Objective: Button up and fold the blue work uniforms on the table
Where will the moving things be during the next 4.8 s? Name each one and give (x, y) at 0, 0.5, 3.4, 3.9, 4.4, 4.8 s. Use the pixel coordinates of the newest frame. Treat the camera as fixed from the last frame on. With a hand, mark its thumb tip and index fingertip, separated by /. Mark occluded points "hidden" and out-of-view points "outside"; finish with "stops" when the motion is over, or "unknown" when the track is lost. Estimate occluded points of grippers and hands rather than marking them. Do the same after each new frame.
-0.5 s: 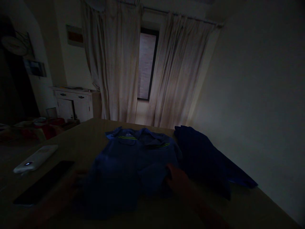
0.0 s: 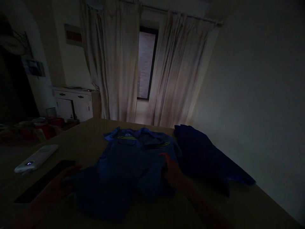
blue work shirt with yellow stripes: (130, 170) (131, 167) (137, 176) (135, 179) (135, 184) (140, 174)
right hand: (164, 170)/(159, 156) (168, 152)/(166, 146) (165, 222)/(159, 211) unknown

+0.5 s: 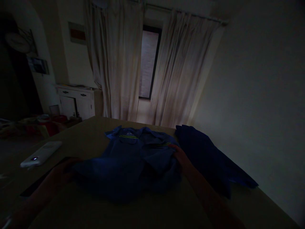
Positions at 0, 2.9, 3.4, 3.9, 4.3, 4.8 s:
blue work shirt with yellow stripes: (132, 165) (138, 174) (136, 177) (136, 182) (141, 172) (142, 163)
left hand: (76, 170)/(82, 162) (140, 218)/(149, 195) outside/(150, 210) (135, 203)/(143, 191) (136, 138)/(134, 137) (137, 124)/(136, 128)
right hand: (169, 152)/(168, 145) (165, 220)/(159, 209) unknown

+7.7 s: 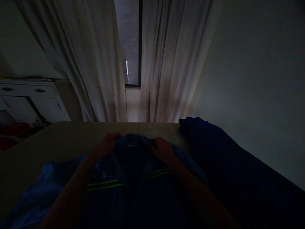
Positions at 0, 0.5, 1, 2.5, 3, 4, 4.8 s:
left hand: (118, 140)/(124, 139) (127, 140)/(127, 138) (126, 137)/(124, 139) (122, 152)/(128, 152) (139, 152)/(139, 149) (141, 156)/(148, 150) (142, 156)/(148, 150)
right hand: (153, 147)/(154, 146) (148, 147)/(149, 143) (156, 136)/(156, 138) (141, 153)/(137, 146) (149, 146)/(146, 142) (188, 167)/(191, 163) (187, 159)/(183, 156)

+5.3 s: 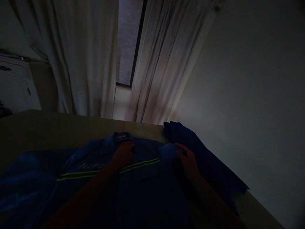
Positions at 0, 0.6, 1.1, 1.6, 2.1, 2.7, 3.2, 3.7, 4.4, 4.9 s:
blue work shirt with yellow stripes: (118, 195) (118, 194) (114, 204) outside (111, 226) (113, 225) (113, 227) (113, 228) outside (115, 226)
left hand: (129, 151)/(135, 146) (135, 148)/(135, 147) (119, 141)/(123, 137) (51, 184)/(53, 180) (116, 184)/(119, 184) (120, 181)/(123, 178) (120, 182)/(122, 179) (121, 183)/(122, 179) (122, 184)/(123, 181) (121, 182)/(123, 178)
right hand: (175, 149)/(173, 143) (153, 175)/(149, 168) (150, 178)/(145, 172) (149, 179)/(146, 171) (121, 192)/(121, 191) (125, 191)/(122, 190) stops

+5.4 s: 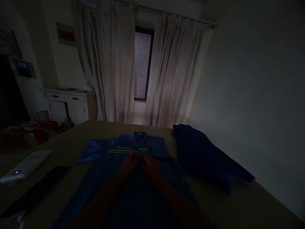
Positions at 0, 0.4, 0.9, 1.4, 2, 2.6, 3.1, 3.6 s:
blue work shirt with yellow stripes: (137, 181) (136, 181) (135, 176) (133, 173) (136, 174) (136, 177) stops
left hand: (140, 155)/(141, 155) (136, 163)/(140, 157) (137, 154)/(140, 150) (137, 150)/(138, 145) (138, 161)/(139, 162) (140, 160)/(140, 164) (144, 167)/(139, 176) (143, 163)/(138, 173)
right hand: (143, 161)/(142, 163) (145, 159)/(144, 157) (141, 179)/(139, 174) (139, 167)/(138, 164) (141, 166)/(141, 166) (142, 164)/(141, 166) (140, 182)/(140, 179) (140, 188)/(140, 184)

